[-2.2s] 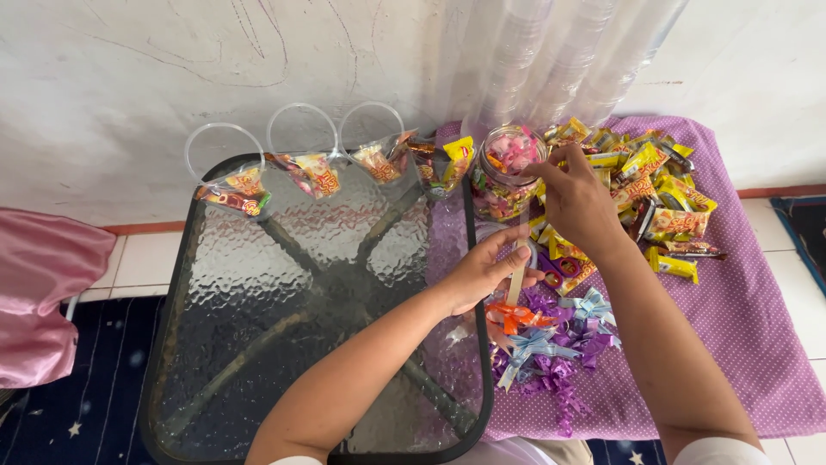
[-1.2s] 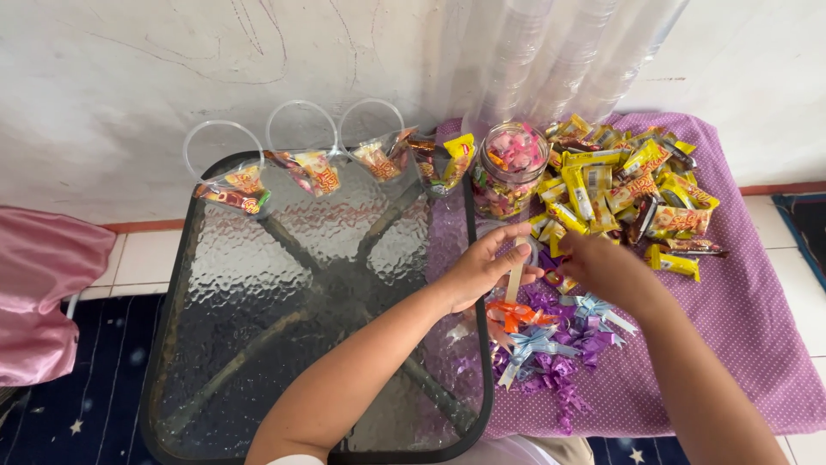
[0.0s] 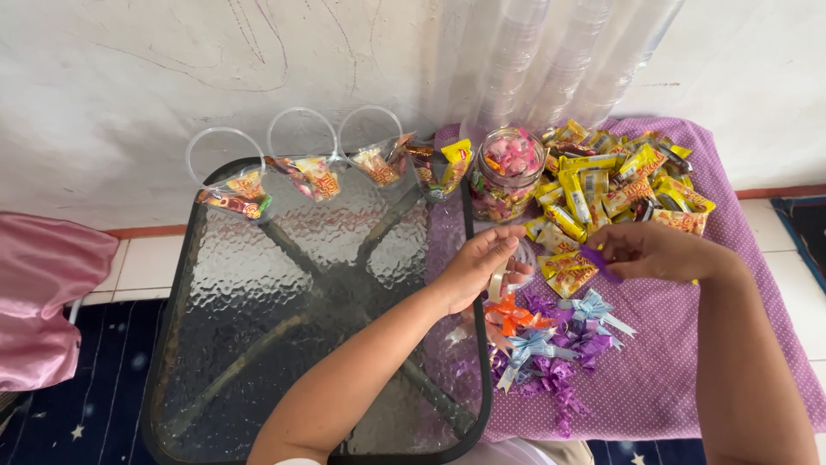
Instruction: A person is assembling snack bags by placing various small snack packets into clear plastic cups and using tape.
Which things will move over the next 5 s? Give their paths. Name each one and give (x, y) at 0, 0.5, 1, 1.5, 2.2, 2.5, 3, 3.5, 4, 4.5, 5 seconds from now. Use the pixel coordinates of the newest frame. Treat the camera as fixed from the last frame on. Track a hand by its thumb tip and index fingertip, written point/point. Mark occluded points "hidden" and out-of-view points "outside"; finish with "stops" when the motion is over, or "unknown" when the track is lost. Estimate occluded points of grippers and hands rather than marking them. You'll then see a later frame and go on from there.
roll of clear tape: (498, 279) (498, 278) (497, 277) (496, 278) (493, 285) (493, 279) (488, 279) (480, 268) (476, 257) stops
purple-handled scissors: (591, 257) (581, 218) (576, 214) (575, 215) (569, 236) (549, 253) stops
left hand: (513, 244)/(524, 231) (512, 244)/(524, 233) (508, 240)/(524, 232) (506, 239)/(524, 233) (513, 247)/(524, 247) (515, 237)/(524, 242) (513, 235)/(522, 240) (508, 223)/(515, 216) (499, 210)/(504, 208) (490, 212)/(495, 220) (486, 212)/(496, 220)
right hand: (610, 279)/(585, 257) (597, 227)/(575, 226) (595, 223)/(568, 217) (592, 224)/(568, 216) (586, 249)/(574, 241) (562, 263)/(553, 246) (544, 200)/(535, 225) (516, 187)/(523, 186) (507, 168)/(510, 166) stops

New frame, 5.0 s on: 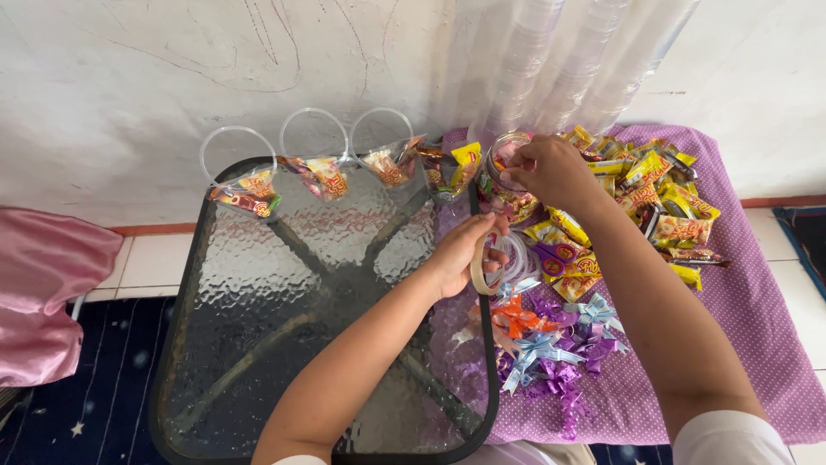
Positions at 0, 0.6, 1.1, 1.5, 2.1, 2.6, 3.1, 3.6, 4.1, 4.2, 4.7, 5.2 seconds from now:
purple-handled scissors: (551, 254) (551, 254) (551, 254) (551, 254) (547, 257) (563, 272) (554, 232) (553, 220) (540, 220) (539, 220) (541, 223) (559, 258)
right hand: (512, 176)/(516, 173) (514, 160)/(520, 170) (519, 165)/(519, 176) (549, 171)/(548, 181) (551, 268)/(553, 249) (581, 286)/(577, 270) (567, 245)/(552, 246) (574, 233)/(562, 236) (555, 230)/(546, 229) (553, 232)/(544, 231) (552, 235)/(541, 232) (577, 273)/(568, 262)

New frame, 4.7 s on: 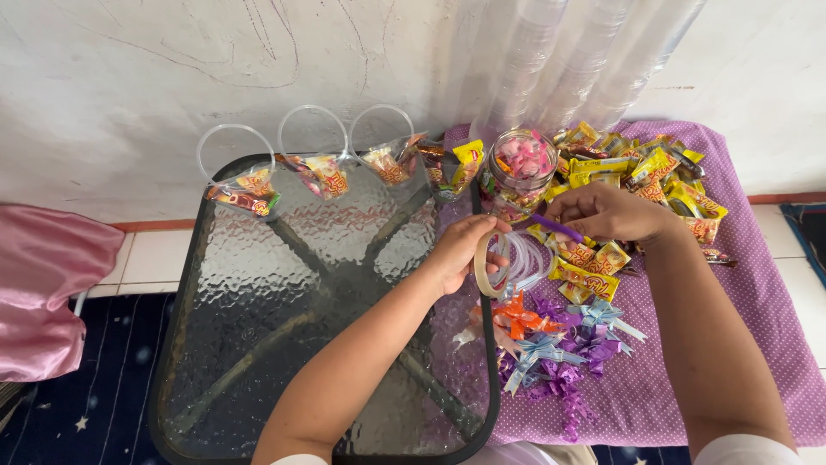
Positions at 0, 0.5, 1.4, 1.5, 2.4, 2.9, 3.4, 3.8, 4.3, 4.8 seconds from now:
roll of clear tape: (488, 264) (488, 265) (499, 280) (500, 282) (503, 286) (546, 284) (572, 273) stops
purple-handled scissors: (546, 222) (564, 258) (556, 287) (556, 287) (556, 287) (556, 287) hidden hidden hidden hidden
left hand: (491, 221)/(502, 226) (493, 223)/(506, 232) (515, 235)/(529, 242) (521, 237)/(534, 244) (521, 241)/(534, 246) (563, 268)/(560, 241) (576, 229)/(572, 227) stops
right hand: (557, 235)/(546, 231) (582, 273)/(573, 262) (543, 219)/(545, 214) (551, 218)/(550, 214) (535, 229)/(539, 228) (569, 194)/(571, 199) (559, 175)/(559, 175) (551, 176)/(548, 174) (548, 178)/(549, 172) (556, 169)/(556, 160)

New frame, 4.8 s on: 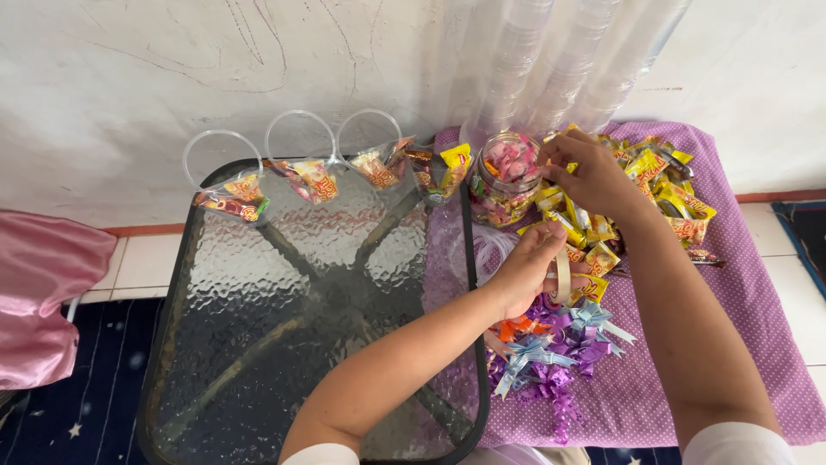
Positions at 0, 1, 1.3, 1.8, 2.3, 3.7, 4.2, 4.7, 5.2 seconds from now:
roll of clear tape: (561, 274) (559, 274) (558, 273) (535, 272) stops
left hand: (559, 232)/(558, 232) (557, 234)/(557, 236) (557, 234)/(556, 236) (541, 228)/(549, 229) stops
right hand: (543, 173)/(542, 163) (544, 177)/(533, 176) (549, 173)/(538, 171) (565, 279)/(557, 269) (551, 299)/(550, 289) (624, 222)/(587, 212) (611, 218)/(575, 205) stops

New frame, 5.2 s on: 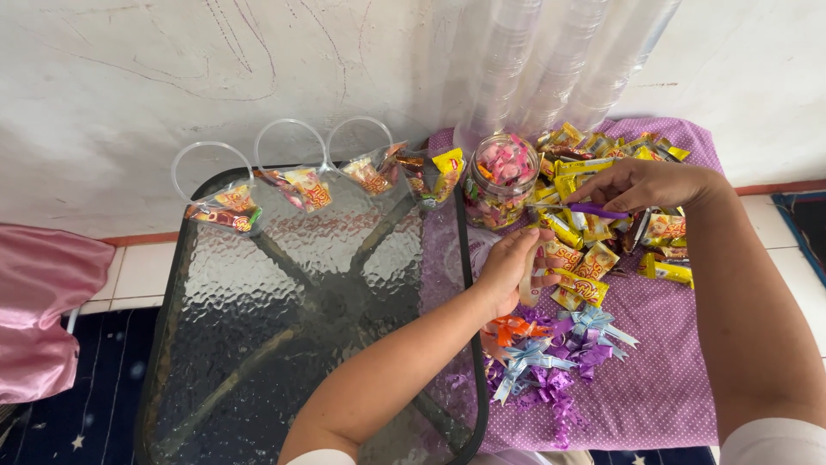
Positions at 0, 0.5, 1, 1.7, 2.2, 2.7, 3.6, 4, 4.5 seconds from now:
roll of clear tape: (530, 274) (531, 274) (527, 276) (515, 273) (536, 266) (540, 260) (552, 246) (570, 242) (568, 237)
purple-handled scissors: (583, 208) (582, 207) (595, 227) (578, 260) (583, 271) stops
coil of clear plastic tubing: (476, 258) (476, 258) (476, 258) (476, 258) (476, 258) (476, 258) (476, 258) (497, 260) (510, 263)
left hand: (535, 232)/(550, 234) (535, 232)/(550, 234) (539, 234)/(552, 238) (517, 230)/(531, 234) (539, 237)/(547, 239) (558, 246)/(558, 234) (566, 250)/(548, 234) (530, 296)/(501, 264) (536, 305)/(534, 256)
right hand: (609, 216)/(571, 202) (609, 216)/(572, 201) (615, 235)/(578, 217) (590, 259)/(564, 247) (554, 231)/(547, 226) (563, 222)/(562, 219) (568, 222)/(572, 215) (589, 220)/(593, 214) (587, 223)/(592, 212)

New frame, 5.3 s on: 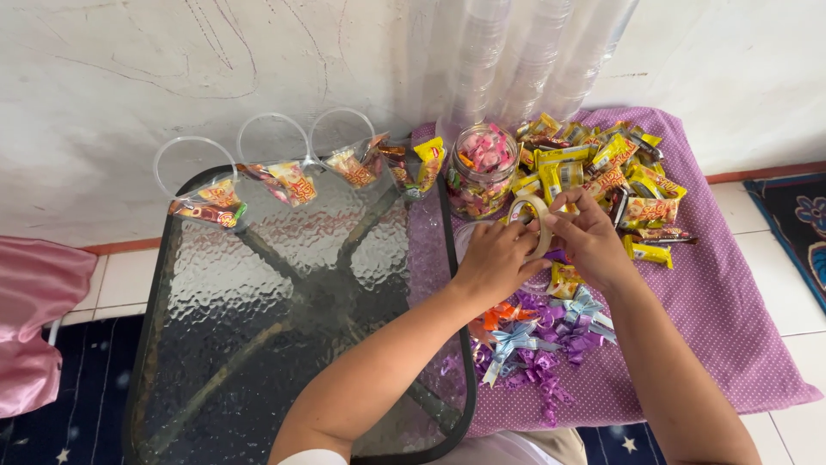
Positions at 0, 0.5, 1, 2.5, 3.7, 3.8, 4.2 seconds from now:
roll of clear tape: (529, 225) (529, 225) (531, 224) (553, 194) (537, 187) stops
left hand: (548, 265)/(530, 251) (546, 260)/(537, 254) (542, 257)/(534, 253) (531, 258)/(531, 244) stops
right hand: (549, 217)/(552, 205) (551, 213)/(550, 206) (555, 208)/(553, 201) (546, 157)/(543, 150) (547, 136)/(529, 90) (544, 136)/(527, 89) (555, 135)/(550, 97)

